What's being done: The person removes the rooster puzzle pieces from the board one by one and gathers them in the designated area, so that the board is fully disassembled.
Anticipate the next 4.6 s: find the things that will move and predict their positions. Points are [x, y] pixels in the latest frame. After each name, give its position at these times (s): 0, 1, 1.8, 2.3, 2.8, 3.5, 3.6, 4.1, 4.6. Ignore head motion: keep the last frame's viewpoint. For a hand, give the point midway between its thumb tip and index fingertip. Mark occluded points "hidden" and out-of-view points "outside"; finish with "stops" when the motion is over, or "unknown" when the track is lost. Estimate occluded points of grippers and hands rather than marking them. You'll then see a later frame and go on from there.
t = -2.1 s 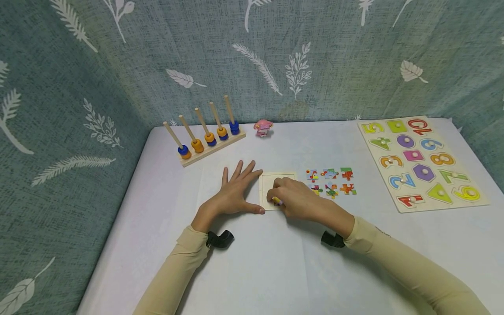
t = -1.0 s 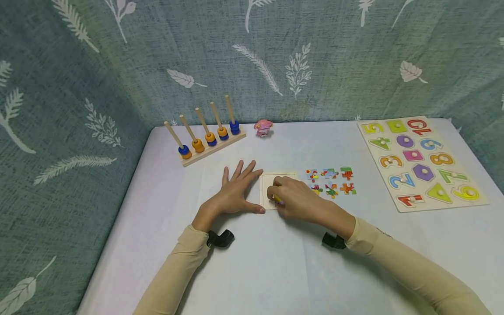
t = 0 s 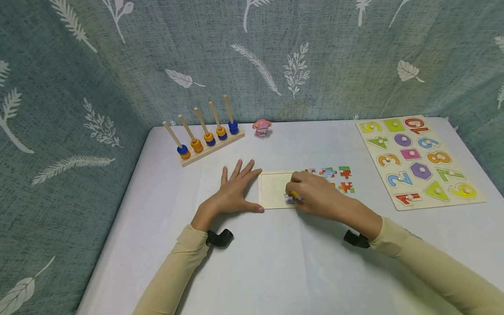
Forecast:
yellow and purple puzzle piece: [295, 194] [320, 188] [331, 200] [332, 204] [333, 206] hidden hidden hidden hidden
right hand: [286, 199] [309, 194] [318, 202] [321, 206] [322, 208] [310, 201] [307, 200] [294, 198] [284, 199]

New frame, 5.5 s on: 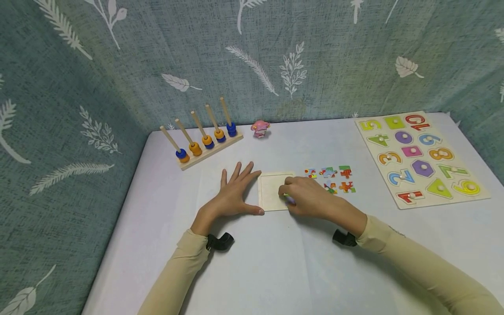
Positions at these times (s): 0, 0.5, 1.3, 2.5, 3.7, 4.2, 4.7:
green and purple puzzle piece: [289, 199] [288, 198] [289, 200] [307, 201] [341, 201] [352, 204] [354, 206]
right hand: [279, 200] [279, 200] [281, 199] [297, 201] [328, 201] [339, 204] [340, 206]

